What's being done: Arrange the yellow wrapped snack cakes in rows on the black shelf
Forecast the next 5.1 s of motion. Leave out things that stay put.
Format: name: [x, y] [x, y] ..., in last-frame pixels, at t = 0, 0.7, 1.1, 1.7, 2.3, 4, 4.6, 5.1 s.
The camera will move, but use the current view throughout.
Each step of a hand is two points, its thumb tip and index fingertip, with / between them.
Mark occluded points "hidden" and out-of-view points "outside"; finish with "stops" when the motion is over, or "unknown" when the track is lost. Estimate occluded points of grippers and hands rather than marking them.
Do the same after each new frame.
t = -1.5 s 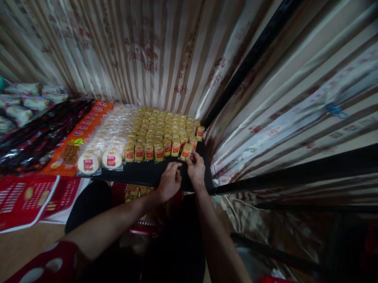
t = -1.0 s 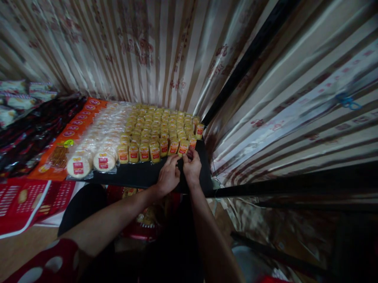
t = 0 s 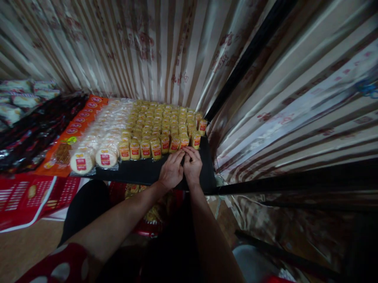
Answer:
right hand: [189, 154]/[182, 148] [189, 153]/[184, 149] [210, 151]/[211, 144] [196, 149]/[198, 141] [194, 150]/[201, 140] [146, 202]/[146, 197] [143, 197]/[146, 191] [141, 200]/[145, 192]

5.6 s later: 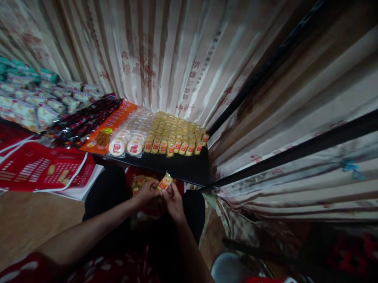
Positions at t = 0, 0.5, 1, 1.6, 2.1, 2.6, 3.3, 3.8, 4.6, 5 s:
yellow wrapped snack cake: [165, 182] [184, 165] [183, 157] [179, 152] [178, 151] [179, 150] [180, 149] [179, 148] hidden hidden
left hand: [163, 190]/[162, 187] [172, 177]/[176, 169] [170, 168]/[176, 163] [167, 164]/[171, 159] [167, 165]/[171, 159] [166, 165]/[171, 160] [171, 168]/[176, 164] [176, 167]/[179, 160] stops
right hand: [163, 189]/[164, 181] [183, 170]/[187, 165] [182, 161]/[185, 157] [179, 157]/[182, 152] [180, 155]/[182, 152] [179, 156]/[177, 154] [181, 159]/[177, 153] [181, 160]/[176, 153] [169, 146]/[171, 138] [169, 141]/[172, 134]

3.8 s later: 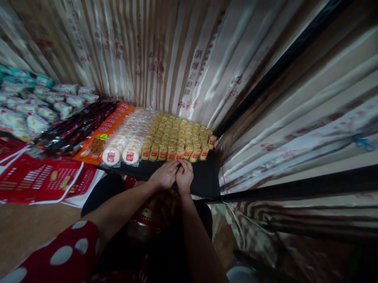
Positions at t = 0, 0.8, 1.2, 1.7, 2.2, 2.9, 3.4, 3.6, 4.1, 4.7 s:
left hand: [176, 177]/[180, 168] [178, 176]/[183, 168] [178, 177]/[182, 170] [178, 177]/[181, 170] [177, 177]/[182, 169] [176, 176]/[180, 166] [178, 179]/[183, 168] [183, 180]/[188, 169] [185, 175]/[190, 162] [188, 175]/[189, 162]
right hand: [183, 168]/[177, 160] [168, 154]/[170, 144] [167, 147]/[172, 138] [169, 142]/[175, 134] [170, 140]/[176, 134] [185, 166]/[185, 158] [186, 166]/[185, 156] [189, 163]/[190, 153] [187, 156]/[188, 148] [192, 152]/[190, 145]

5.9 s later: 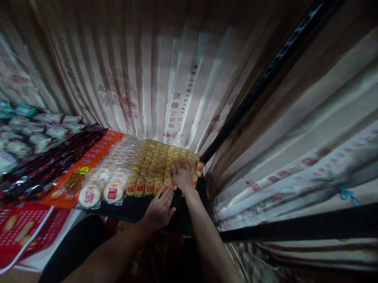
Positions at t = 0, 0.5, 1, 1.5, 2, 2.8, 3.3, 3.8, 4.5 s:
left hand: [176, 209]/[175, 194] [175, 209]/[175, 194] [175, 209]/[175, 195] [174, 209]/[176, 199] [173, 210]/[176, 201] [183, 205]/[186, 192] [186, 205]/[186, 192] [187, 207]/[187, 192] [185, 204]/[187, 192]
right hand: [172, 168]/[173, 165] [191, 185]/[192, 178] [185, 190]/[189, 183] [184, 190]/[186, 181] [185, 191]/[186, 181] [187, 191]/[187, 183] [185, 193]/[186, 181] [184, 193]/[186, 182] [195, 189]/[192, 183]

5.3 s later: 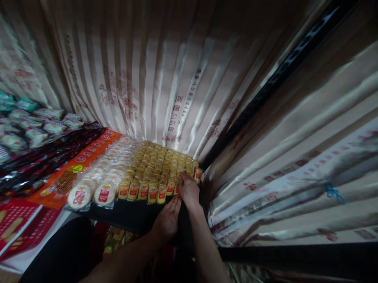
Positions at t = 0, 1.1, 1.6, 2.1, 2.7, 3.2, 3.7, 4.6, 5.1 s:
left hand: [173, 214]/[182, 198] [174, 215]/[182, 198] [173, 216]/[182, 199] [174, 215]/[181, 199] [174, 217]/[182, 200] [178, 214]/[185, 200] [188, 205]/[189, 194] stops
right hand: [182, 176]/[178, 173] [195, 169]/[195, 163] [190, 189]/[195, 185] [190, 186]/[192, 182] [188, 186]/[189, 185] [193, 188]/[190, 185] [200, 191]/[190, 186] [198, 178]/[191, 172] unknown

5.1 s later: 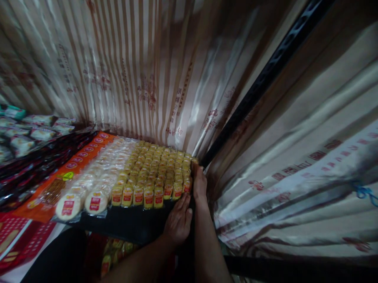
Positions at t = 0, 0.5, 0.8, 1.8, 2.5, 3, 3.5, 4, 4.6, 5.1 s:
yellow wrapped snack cake: [198, 174] [198, 173] [197, 173] [194, 171] [196, 170] [196, 166] [195, 170] stops
left hand: [190, 210]/[191, 198] [191, 209]/[191, 199] [191, 210]/[192, 201] [191, 211]/[193, 204] [193, 214]/[196, 207] [192, 213]/[195, 207] [192, 214]/[196, 209] [194, 216]/[196, 214] [192, 214]/[193, 217] [190, 212]/[191, 214]

